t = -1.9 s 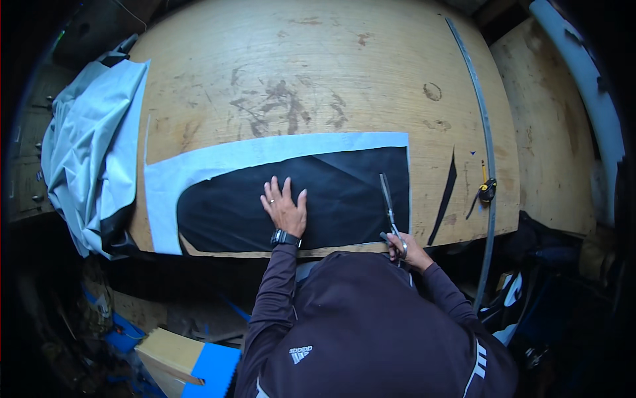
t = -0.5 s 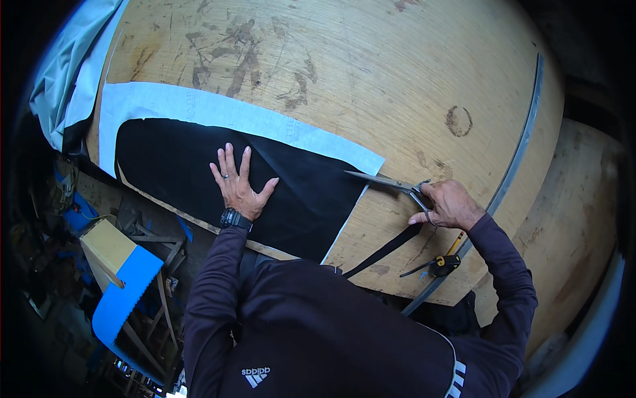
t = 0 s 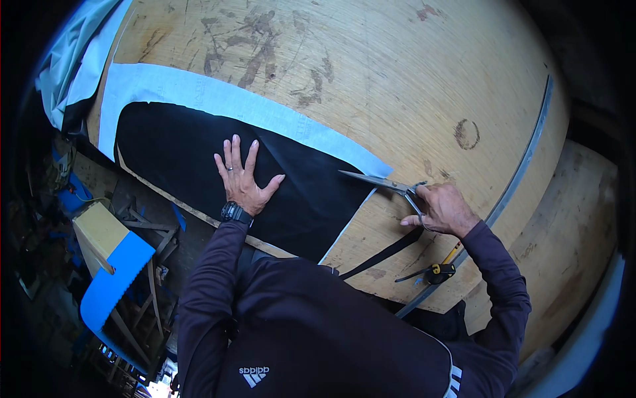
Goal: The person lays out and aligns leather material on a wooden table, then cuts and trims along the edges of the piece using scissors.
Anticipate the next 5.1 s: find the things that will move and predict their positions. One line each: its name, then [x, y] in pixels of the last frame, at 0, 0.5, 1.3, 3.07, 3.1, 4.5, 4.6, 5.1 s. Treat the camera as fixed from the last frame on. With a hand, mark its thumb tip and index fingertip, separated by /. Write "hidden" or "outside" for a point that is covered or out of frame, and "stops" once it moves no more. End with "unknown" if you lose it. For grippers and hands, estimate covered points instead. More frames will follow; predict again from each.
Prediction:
large metal scissors: [394, 186] [388, 180] [375, 172] [344, 152] [343, 151] [310, 138] [294, 132] [286, 128]
right hand: [405, 224]/[428, 202] [401, 215]/[421, 195] [387, 208]/[410, 187] [346, 187]/[376, 167] [345, 187]/[375, 167] [307, 168]/[336, 147] [301, 168]/[332, 147] [286, 156]/[318, 137]

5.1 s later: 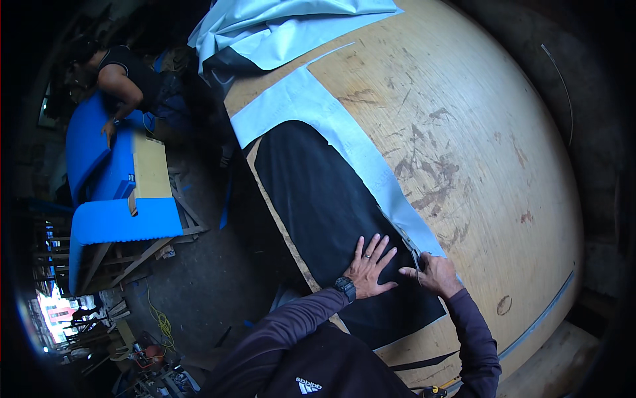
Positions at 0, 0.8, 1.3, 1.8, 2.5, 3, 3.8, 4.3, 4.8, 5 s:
large metal scissors: [412, 250] [419, 255] [402, 236] [396, 230] [390, 218] [382, 207] [373, 188] [367, 178] [359, 167] [351, 162]
left hand: [394, 284]/[395, 247] [330, 160]/[327, 141] [329, 163]/[323, 139] unknown
right hand: [404, 270]/[426, 268] [409, 272]/[430, 270] [396, 265]/[420, 261] [389, 257]/[414, 252] [383, 240]/[406, 240] [374, 228]/[401, 230] [367, 210]/[391, 208] [359, 198]/[385, 198] [351, 187]/[379, 186] [344, 183]/[374, 181]

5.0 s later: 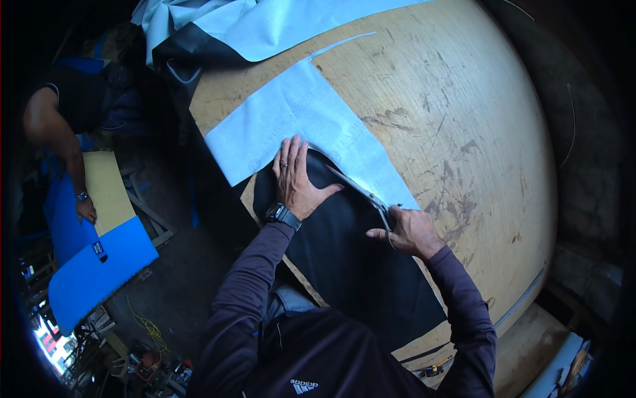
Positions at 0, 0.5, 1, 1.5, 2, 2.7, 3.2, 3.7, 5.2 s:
large metal scissors: [375, 200] [371, 192] [366, 183] [364, 177] [359, 170] [353, 158] [342, 152] [347, 147] [349, 144]
left hand: [339, 185]/[306, 141] [338, 185]/[309, 149] [339, 185]/[312, 166] [340, 186]/[311, 169] unknown
right hand: [371, 232]/[398, 221] [369, 225]/[395, 217] [370, 217]/[395, 204] [369, 210]/[394, 196] [368, 205]/[392, 190] [374, 193]/[393, 174] [370, 189]/[386, 161] [388, 171]/[391, 150] [386, 172]/[395, 148]

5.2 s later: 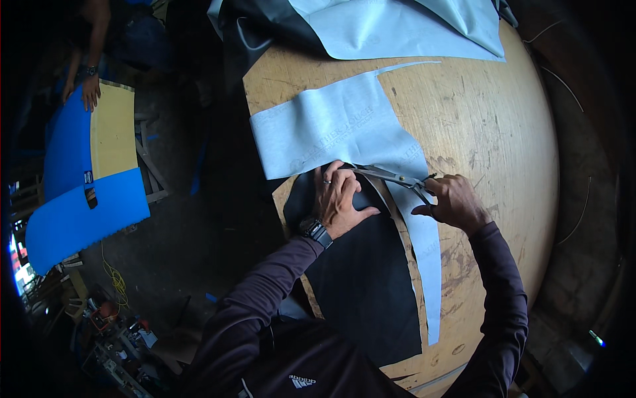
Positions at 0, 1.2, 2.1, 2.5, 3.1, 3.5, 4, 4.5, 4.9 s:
large metal scissors: [401, 179] [445, 295] [420, 358] [420, 358] [420, 358] [420, 358] [416, 357] [400, 364] [395, 380]
black leather panel with rounded end: [360, 269] [360, 283] [369, 279] [362, 274] [361, 263] [369, 299] [369, 304] [373, 311] [379, 326]
pale blue L-shaped leather sheet: [348, 124] [328, 129] [286, 180] hidden hidden hidden hidden hidden hidden
left hand: [375, 210]/[356, 189] [381, 206]/[372, 172] [391, 201]/[379, 161] [358, 179]/[356, 146] [333, 139]/[332, 129] [371, 192]/[366, 176] [374, 197]/[374, 186] [378, 205]/[375, 196] [372, 240]/[373, 232]
right hand: [418, 213]/[433, 193] [432, 304]/[440, 305] [404, 308]/[426, 302] [397, 306]/[419, 303] [397, 346]/[403, 346] [399, 361]/[402, 361] [397, 361]/[405, 361] [380, 365]/[381, 367] [377, 364]/[385, 362]

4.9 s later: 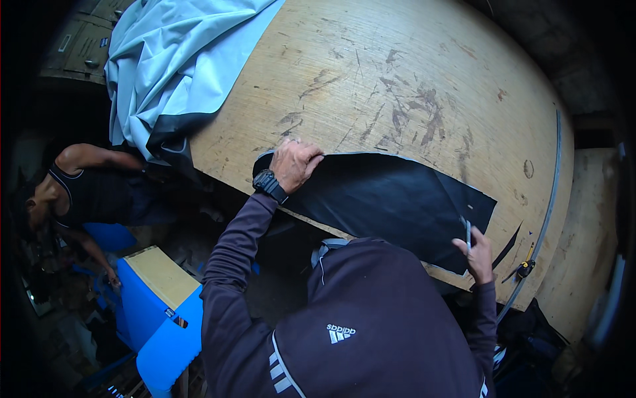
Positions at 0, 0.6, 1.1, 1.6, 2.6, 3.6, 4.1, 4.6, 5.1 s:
large metal scissors: [468, 233] [372, 164] [370, 168] [373, 168] [423, 203] [453, 199] [496, 271] [502, 277] [508, 269]
black leather panel with rounded end: [388, 199] [405, 203] [407, 208] [404, 208] [403, 221] [412, 214] [396, 189] [503, 174] [499, 169]
left hand: [322, 158]/[319, 154] [334, 177]/[332, 172] [339, 180]/[337, 175] [339, 178]/[337, 173] [382, 197]/[387, 191] [395, 198]/[401, 193] [398, 144]/[404, 146] [565, 293]/[573, 273] outside
right hand: [453, 240]/[464, 234] [418, 186]/[415, 149] [414, 191]/[412, 153] [417, 193]/[417, 157] [429, 239]/[456, 210] [445, 231]/[465, 220] [482, 269]/[480, 281] [491, 281]/[500, 276] [422, 219]/[423, 208]

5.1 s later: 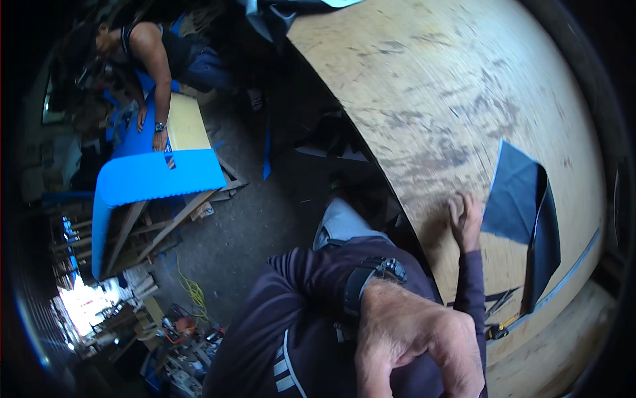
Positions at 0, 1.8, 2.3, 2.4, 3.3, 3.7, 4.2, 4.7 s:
large black leather piece with pale backing: hidden [300, 183] [212, 193] [177, 178] [467, 120] [459, 120] [467, 128] [455, 148]
left hand: outside [291, 173]/[286, 179] [147, 207]/[145, 171] [68, 139]/[77, 96] [402, 51]/[398, 35] [388, 58]/[375, 44] [387, 64]/[377, 53] [381, 68]/[380, 65]
right hand: [452, 200]/[459, 191] [427, 79]/[432, 72] [333, 196]/[363, 166] [330, 180]/[370, 142] [477, 231]/[475, 233] [463, 235]/[464, 236] [441, 229]/[441, 229] [451, 279]/[451, 279]

